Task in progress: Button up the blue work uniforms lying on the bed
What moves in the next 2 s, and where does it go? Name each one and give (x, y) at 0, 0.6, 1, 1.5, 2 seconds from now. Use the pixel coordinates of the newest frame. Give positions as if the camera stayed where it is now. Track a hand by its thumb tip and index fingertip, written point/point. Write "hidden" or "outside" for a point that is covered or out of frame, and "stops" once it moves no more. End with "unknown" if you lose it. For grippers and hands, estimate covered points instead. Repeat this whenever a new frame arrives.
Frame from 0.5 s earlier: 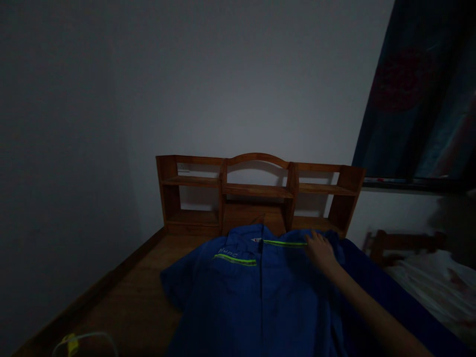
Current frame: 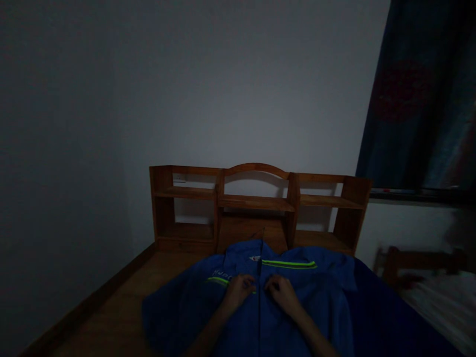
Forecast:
right hand: (272, 285)/(265, 289) (275, 287)/(267, 288) (274, 288)/(264, 288) (264, 279)/(257, 275) (263, 278)/(263, 279)

